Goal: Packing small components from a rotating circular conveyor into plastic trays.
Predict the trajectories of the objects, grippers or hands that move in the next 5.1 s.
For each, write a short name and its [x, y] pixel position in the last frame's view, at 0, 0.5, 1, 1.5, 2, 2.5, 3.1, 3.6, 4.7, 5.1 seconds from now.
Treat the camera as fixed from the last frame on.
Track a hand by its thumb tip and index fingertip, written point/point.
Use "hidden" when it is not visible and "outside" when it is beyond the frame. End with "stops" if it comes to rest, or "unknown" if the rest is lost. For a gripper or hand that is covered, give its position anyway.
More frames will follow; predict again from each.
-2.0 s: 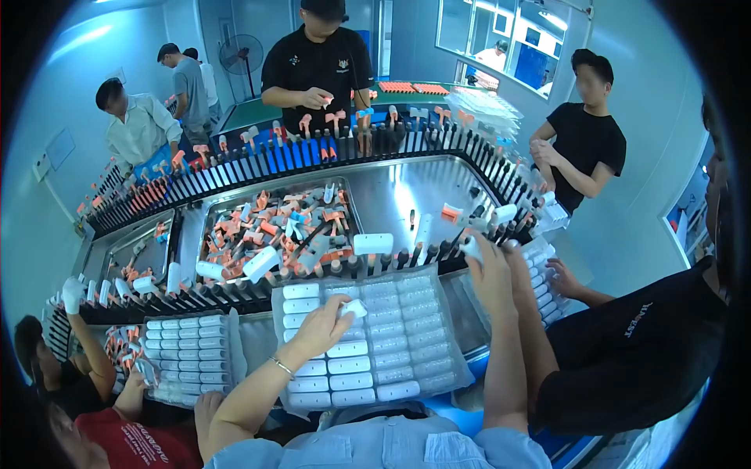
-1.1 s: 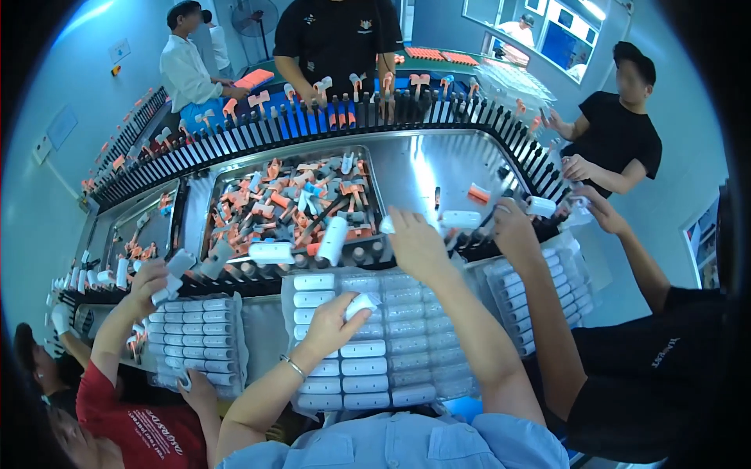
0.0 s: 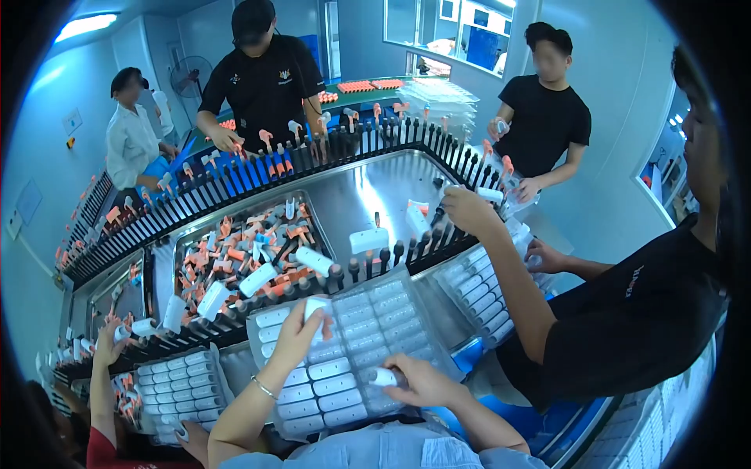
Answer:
white plastic casing: [317, 313] [373, 303] [356, 258] [348, 275] [365, 308] [384, 277] [336, 261] [274, 275] hidden hidden
white plastic casing: [384, 376] [381, 367] [380, 371] [380, 372] [380, 372] [379, 375] [376, 380] [372, 373] [402, 300] [401, 243]
white plastic casing: [329, 368] [329, 368] [329, 368] [329, 368] [329, 368] [329, 368] [329, 368] [329, 368] [323, 346] [321, 346]
left hand: [320, 312]/[325, 300] [382, 300]/[382, 296] [362, 263]/[350, 243] [356, 279]/[349, 267] [375, 310]/[369, 303] [395, 280]/[382, 271] [344, 264]/[328, 262] [286, 270]/[266, 270] [325, 344]/[326, 338] [330, 345]/[328, 337]
right hand: [386, 396]/[386, 373] [377, 378]/[377, 358] [377, 381]/[377, 361] [376, 381]/[376, 361] [377, 383]/[376, 361] [375, 384]/[376, 364] [375, 388]/[375, 369] [381, 384]/[377, 366] [411, 301]/[416, 279] [419, 245]/[412, 227]

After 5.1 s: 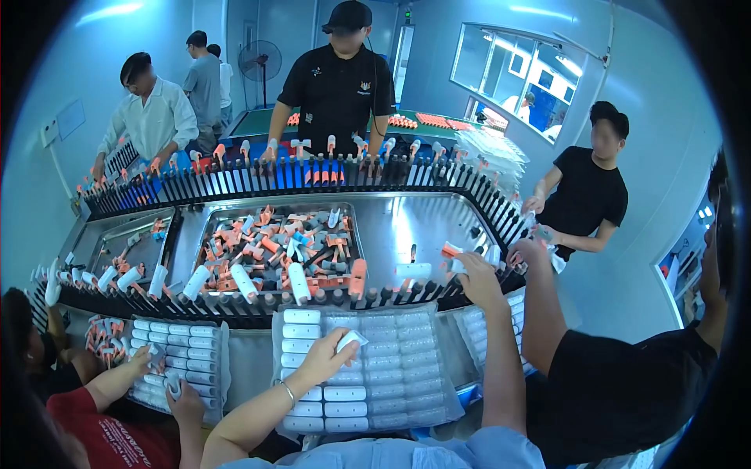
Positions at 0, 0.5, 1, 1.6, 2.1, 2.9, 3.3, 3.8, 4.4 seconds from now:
white plastic casing: [455, 265] [408, 261] [356, 277] [356, 277] [356, 277] hidden hidden hidden hidden
white plastic casing: [349, 344] [349, 345] [330, 336] [357, 320] [383, 264] [288, 270] [241, 285] [241, 285] hidden
white plastic casing: [344, 393] [344, 393] [344, 393] [373, 376] [380, 367] [384, 369] [385, 371] [384, 370] [468, 296]
white plastic casing: [345, 408] [345, 408] [345, 408] [345, 408] [345, 408] [345, 408] [345, 408] [361, 406] [359, 352]
left hand: [356, 345]/[353, 338] [354, 347]/[354, 342] [331, 324]/[337, 324] [364, 327]/[363, 312] [390, 264]/[374, 260] [298, 270]/[278, 267] [322, 347]/[321, 338] [357, 415]/[359, 402] [360, 345]/[363, 345]
right hand: [460, 273]/[458, 255] [391, 263]/[406, 266] [361, 377]/[364, 369] [379, 379]/[379, 370] [391, 363]/[381, 370] [388, 371]/[380, 368] [388, 371]/[381, 368] [386, 370]/[379, 367] [460, 299]/[473, 286]

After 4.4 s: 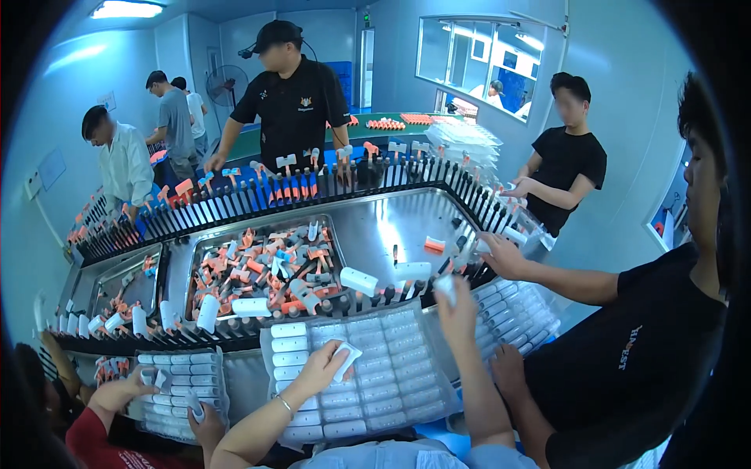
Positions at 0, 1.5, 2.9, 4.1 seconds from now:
white plastic casing: [345, 359] [325, 343] [349, 282] hidden
white plastic casing: [343, 414] [341, 428] [354, 396] [356, 396]
left hand: [346, 352]/[350, 352] [323, 336]/[330, 337] [346, 288]/[358, 273] [297, 340]/[295, 327]
right hand: [439, 293]/[451, 278] [346, 434]/[350, 424] [357, 404]/[355, 392] [356, 407]/[352, 391]

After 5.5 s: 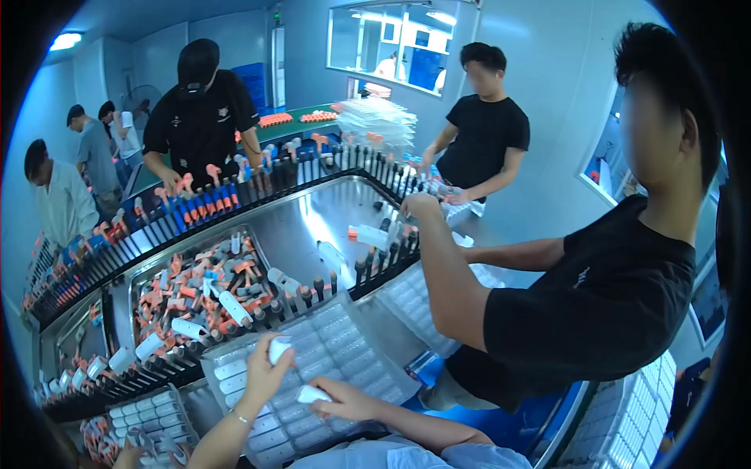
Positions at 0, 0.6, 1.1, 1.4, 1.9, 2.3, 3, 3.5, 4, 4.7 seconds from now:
white plastic casing: [313, 395] [333, 337] [373, 246] [337, 252] [270, 286] [236, 309] hidden hidden hidden hidden
white plastic casing: [279, 349] [289, 355] [287, 352] [293, 354] [201, 343] [204, 368] [279, 312] [310, 256] [257, 287] [183, 334]
white plastic casing: [225, 371] [225, 371] [225, 371] [225, 371] [225, 371] [225, 371] [297, 365] [302, 360] [309, 355] [310, 345]
left hand: [291, 354]/[283, 340] [301, 359]/[292, 347] [301, 356]/[291, 344] [301, 360]/[292, 348] [207, 341]/[204, 330] [199, 361]/[201, 357] [289, 313]/[285, 306] [316, 265]/[304, 265] [267, 283]/[249, 289] [251, 389]/[242, 377]
right hand: [315, 405]/[308, 393] [327, 348]/[329, 331] [359, 246]/[373, 242] [322, 261]/[334, 251] [265, 304]/[266, 287] [233, 372]/[235, 364] [302, 366]/[303, 359] [303, 364]/[303, 359] [314, 364]/[315, 356] [313, 346]/[314, 345]

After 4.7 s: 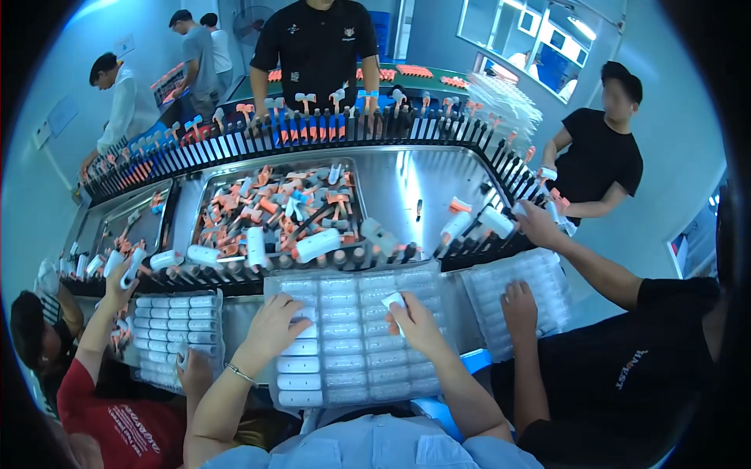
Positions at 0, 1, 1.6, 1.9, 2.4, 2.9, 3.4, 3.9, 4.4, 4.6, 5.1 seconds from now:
white plastic casing: [394, 305] [494, 253] [471, 211] [445, 212] hidden hidden hidden hidden hidden hidden hidden
white plastic casing: [302, 317] [342, 302] [336, 302] [336, 294] [280, 284] [294, 273] [359, 273] [379, 298] [318, 269] [291, 279] [304, 288]
white plastic casing: [303, 332] hidden hidden hidden [296, 329] [305, 312] [441, 269] [473, 213] [421, 214] [397, 220] hidden
left hand: [307, 325]/[302, 309] [352, 310]/[343, 293] [347, 312]/[340, 298] [346, 300]/[342, 294] [284, 276]/[292, 278] [294, 265]/[300, 265] [366, 279]/[363, 273] [388, 306]/[381, 292] [330, 274]/[330, 271] [297, 277]/[301, 280] [306, 282]/[310, 286]
right hand: [392, 305]/[391, 304] [485, 251]/[494, 246] [465, 210]/[476, 214] [439, 212]/[450, 209] [308, 336]/[311, 328] [301, 330]/[306, 320] [435, 279]/[443, 260] [472, 227]/[471, 209] [410, 215]/[428, 211] [374, 245]/[383, 234] [309, 347]/[315, 332]

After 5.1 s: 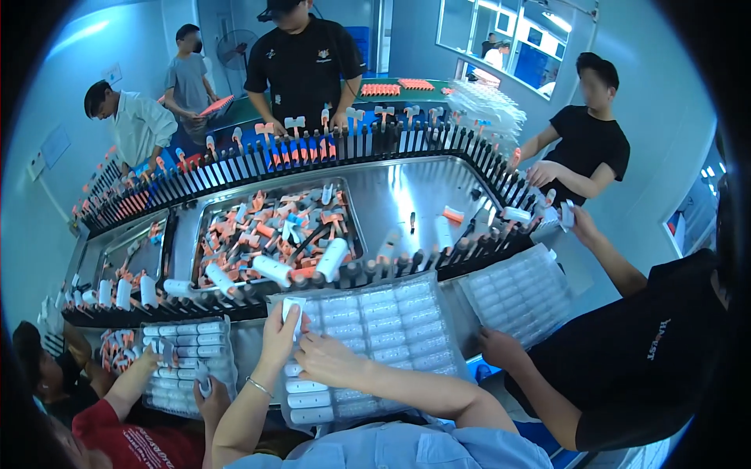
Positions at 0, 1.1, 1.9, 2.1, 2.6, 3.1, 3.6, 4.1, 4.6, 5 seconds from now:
white plastic casing: [292, 313] [376, 230] hidden hidden hidden hidden hidden hidden hidden hidden
white plastic casing: [303, 365] [479, 258] [387, 231] [359, 236] [294, 228] [294, 254] hidden hidden hidden hidden
white plastic casing: [306, 385] [306, 385] [306, 385] [322, 373] [323, 359] [293, 329] [417, 253] [397, 221] [343, 231] [293, 239]
white plastic casing: [309, 400] [309, 400] [309, 400] [309, 400] [309, 400] [312, 388] [362, 355] [413, 327] [490, 229] [442, 215]
left hand: [296, 306]/[301, 310] [387, 236]/[368, 233] [305, 316]/[296, 304] [323, 377]/[319, 364] [324, 370]/[315, 355] [296, 324]/[298, 320] [431, 255]/[422, 250] [412, 225]/[398, 220] [357, 230]/[336, 232] [305, 240]/[286, 244]
right hand: [302, 372]/[308, 357] [473, 266]/[475, 246] [373, 238]/[392, 230] [351, 244]/[363, 225] [285, 262]/[287, 232] [324, 391]/[326, 386] [371, 364]/[372, 348] [409, 340]/[412, 320] [487, 240]/[486, 220] [443, 228]/[440, 215]

